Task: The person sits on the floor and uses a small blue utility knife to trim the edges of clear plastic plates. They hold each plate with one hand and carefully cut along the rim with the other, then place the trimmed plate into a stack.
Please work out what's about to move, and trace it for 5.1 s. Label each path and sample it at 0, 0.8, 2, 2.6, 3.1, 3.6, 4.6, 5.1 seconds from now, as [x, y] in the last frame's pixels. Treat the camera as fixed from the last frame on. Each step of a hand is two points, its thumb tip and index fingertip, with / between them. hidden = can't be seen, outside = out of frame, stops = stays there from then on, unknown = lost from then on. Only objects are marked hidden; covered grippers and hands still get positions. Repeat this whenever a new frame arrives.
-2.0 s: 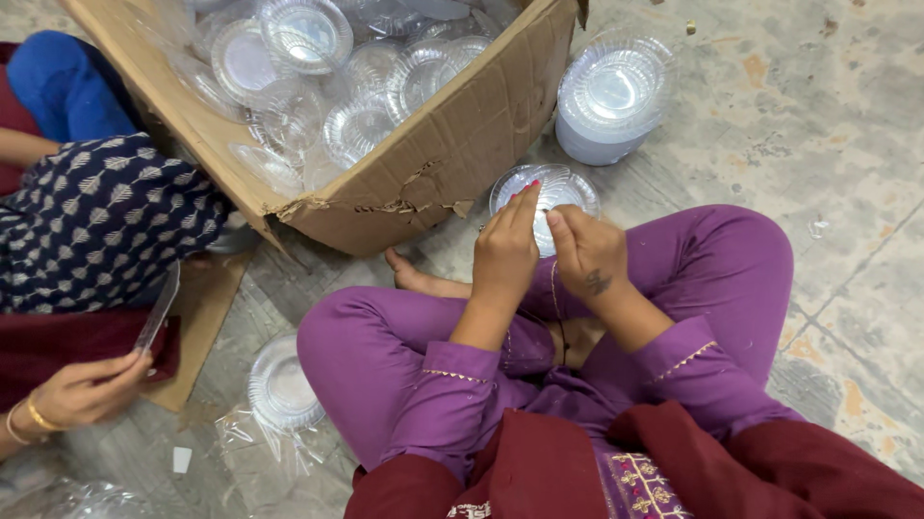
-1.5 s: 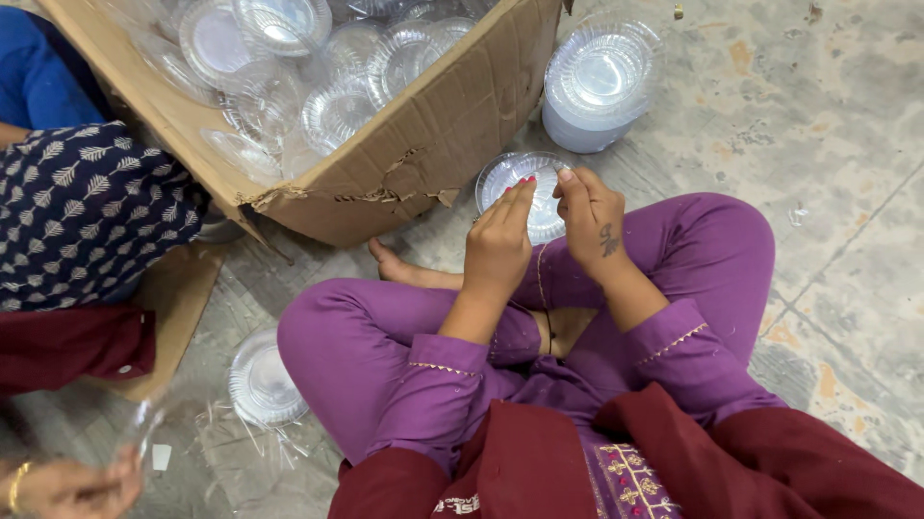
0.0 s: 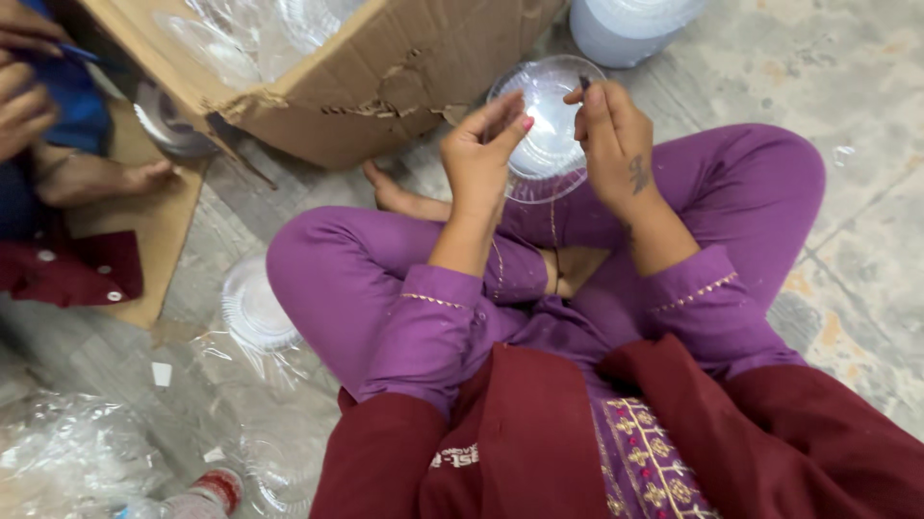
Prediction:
small blue utility knife: [585, 85] [567, 97] [622, 110] hidden hidden hidden hidden hidden
clear plastic plate: [546, 128] [549, 113] [547, 117] [545, 118] [544, 131] [514, 195] outside [616, 311]
left hand: [529, 121]/[517, 96] [510, 132]/[529, 90] [514, 126]/[529, 98] [525, 124]/[545, 94] [529, 127]/[536, 105] [461, 184]/[446, 147] [599, 457]/[597, 431] [623, 255]/[622, 207]
right hand: [594, 90]/[572, 102] [564, 112]/[571, 85] [610, 84]/[631, 48] [506, 123]/[515, 87] [473, 144]/[480, 106] [506, 294]/[507, 240] unknown

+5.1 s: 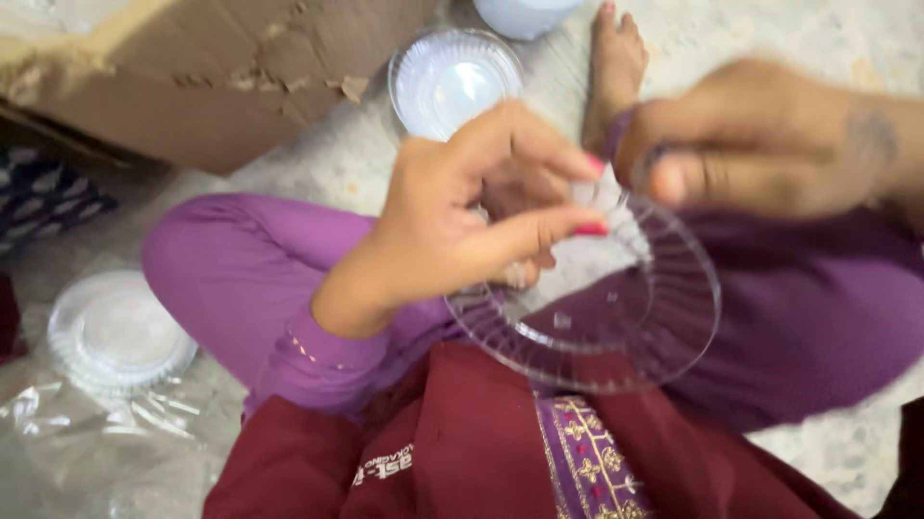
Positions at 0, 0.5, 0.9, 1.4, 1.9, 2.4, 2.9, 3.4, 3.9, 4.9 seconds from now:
small blue utility knife: hidden [552, 151] [544, 146] [579, 164] [583, 158] [618, 166] [615, 161] [621, 160] [505, 183] [486, 168]
clear plastic plate: [582, 288] [487, 228] [465, 227] [481, 231] [488, 230] [515, 240] [515, 235] [517, 234] [460, 265] [445, 248]
left hand: [585, 227]/[582, 173] [496, 162]/[501, 127] [475, 158]/[469, 103] [488, 176]/[496, 121] [502, 156]/[510, 117] [520, 161]/[530, 121] [518, 163]/[522, 126] [521, 152]/[528, 113] [455, 197]/[469, 166] [429, 190]/[439, 161]
right hand: [656, 198]/[640, 195] [646, 235]/[548, 151] [633, 239]/[517, 162] [657, 259]/[525, 167] [669, 252]/[536, 152] [705, 258]/[580, 176] [700, 254]/[575, 161] [702, 247]/[579, 172] [528, 251]/[531, 203] [503, 231]/[514, 181]

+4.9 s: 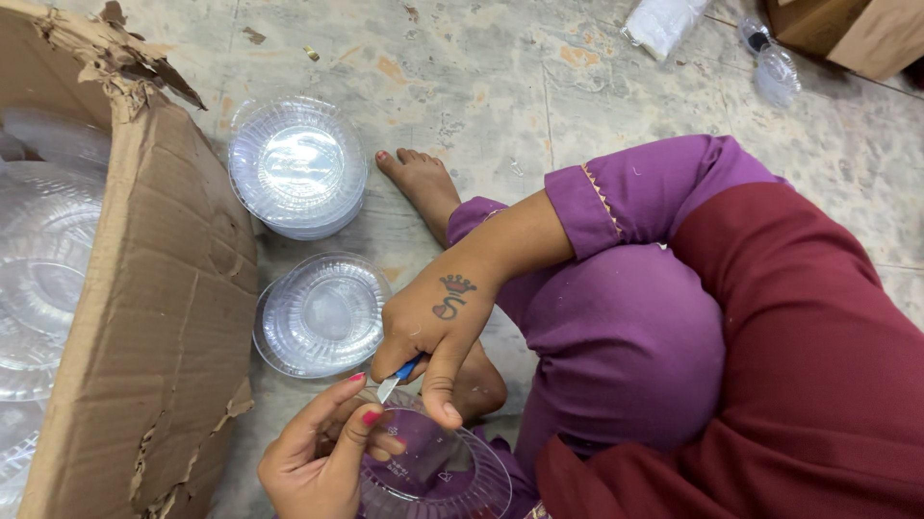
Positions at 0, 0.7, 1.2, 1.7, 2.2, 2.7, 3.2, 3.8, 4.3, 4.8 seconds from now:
clear plastic plate: [426, 458] [422, 458] [414, 459] [407, 462] [404, 457] stops
left hand: [370, 412]/[358, 382] [368, 406]/[355, 375] [361, 408]/[347, 377] [356, 409]/[343, 378] [352, 407]/[338, 378] [349, 407]/[333, 377] [346, 408]/[330, 378] stops
right hand: [460, 416]/[431, 354] [386, 167]/[378, 152] [385, 180]/[383, 166] [372, 198]/[373, 188] [370, 291]/[369, 281] [374, 350]/[375, 338] [393, 380]/[394, 358] [425, 408]/[421, 372] [423, 408]/[419, 373] [416, 408]/[417, 377]

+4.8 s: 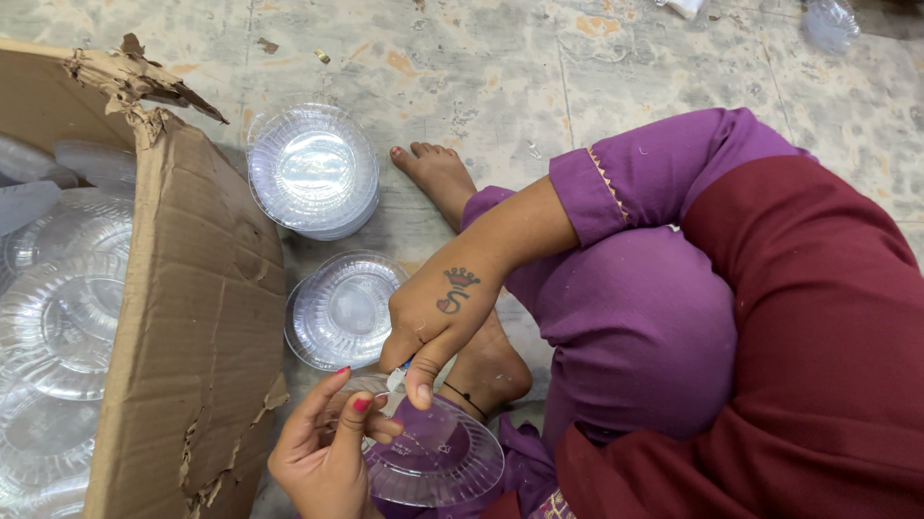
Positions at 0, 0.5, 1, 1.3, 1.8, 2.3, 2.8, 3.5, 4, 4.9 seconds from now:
small blue utility knife: [403, 368] [406, 340] [424, 308] [442, 303] [458, 286] [454, 292] [446, 278] [387, 260] [484, 176] [430, 240]
clear plastic plate: [420, 441] [431, 417] [433, 393] [438, 389] [435, 377] [426, 372] [427, 367] [369, 343] [363, 297] [333, 333]
clear plastic plate: [312, 164] [312, 164] [312, 164] hidden hidden hidden hidden hidden hidden [432, 310]
left hand: [363, 399]/[346, 373] [373, 369]/[358, 341] [362, 371]/[346, 339] [362, 371]/[341, 340] [347, 375]/[325, 345] [342, 371]/[319, 343] [338, 372]/[314, 341] [292, 358]/[270, 340] [373, 314]/[297, 330] [349, 328]/[329, 318]
right hand: [425, 401]/[429, 370] [429, 352]/[434, 338] [516, 357]/[449, 317] [527, 345]/[436, 312] [538, 330]/[462, 286] [511, 333]/[459, 297] [513, 316]/[461, 274] [386, 299]/[398, 281] [412, 159]/[422, 155] [428, 273]/[400, 263]

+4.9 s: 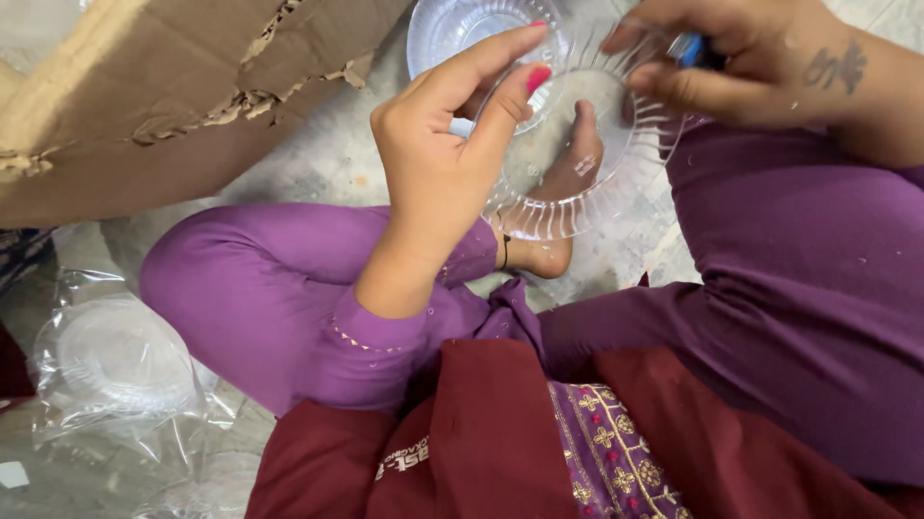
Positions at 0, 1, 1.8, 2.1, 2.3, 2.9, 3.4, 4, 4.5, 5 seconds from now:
small blue utility knife: [687, 50] [722, 68] [686, 156] [688, 177] [679, 177] [693, 168] [692, 166] [693, 156] [673, 118] [676, 100]
clear plastic plate: [577, 133] [593, 40] [528, 274] [544, 280] [540, 273] [542, 259] [534, 237] [532, 226] [529, 202] [525, 193]
left hand: [534, 65]/[529, 27] [493, 60]/[462, 16] [563, 174]/[542, 148] [586, 205]/[563, 175] [585, 196]/[555, 162] [563, 159]/[529, 140] [537, 114]/[515, 105] [515, 95]/[501, 90] [498, 85]/[472, 67] [475, 61]/[462, 49]
right hand: [640, 87]/[619, 46] [731, 5]/[730, 43] [785, 360]/[641, 165] [774, 337]/[678, 168] [769, 339]/[667, 171] [763, 308]/[690, 152] [736, 286]/[693, 159] [720, 262]/[699, 153] [715, 277]/[690, 117] [699, 275]/[664, 93]

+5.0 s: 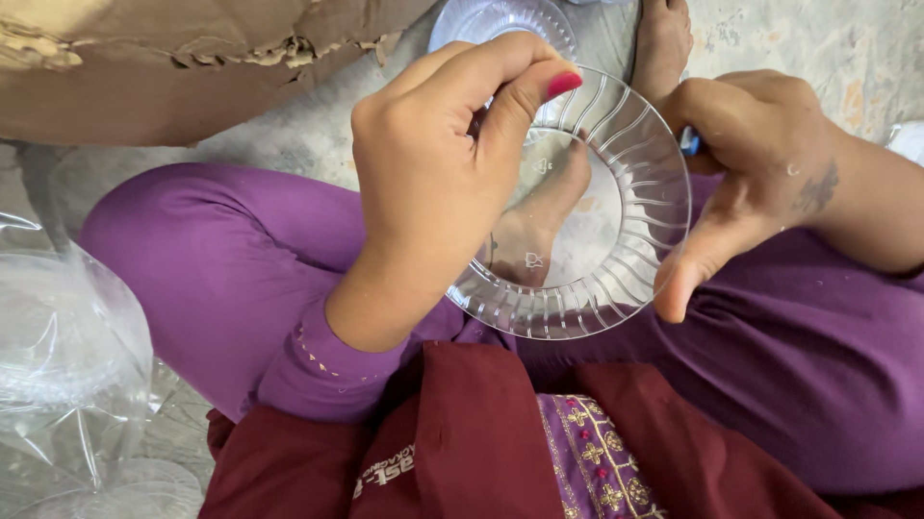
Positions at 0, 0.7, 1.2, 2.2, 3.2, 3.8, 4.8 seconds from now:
small blue utility knife: [690, 141] [692, 146] [682, 151] [841, 10] outside [610, 132] [644, 81]
clear plastic plate: [557, 202] [558, 194] [548, 187] [593, 44] outside [610, 18] outside
left hand: [555, 68]/[547, 54] [544, 55]/[531, 52] [531, 50]/[521, 37] outside [524, 13]/outside [619, 135]/outside [574, 101]/outside
right hand: [689, 298]/[679, 133] [696, 289]/[696, 139] [684, 282]/[700, 157] [765, 16]/[748, 33] outside [576, 142]/[598, 86] [617, 97]/[657, 37]

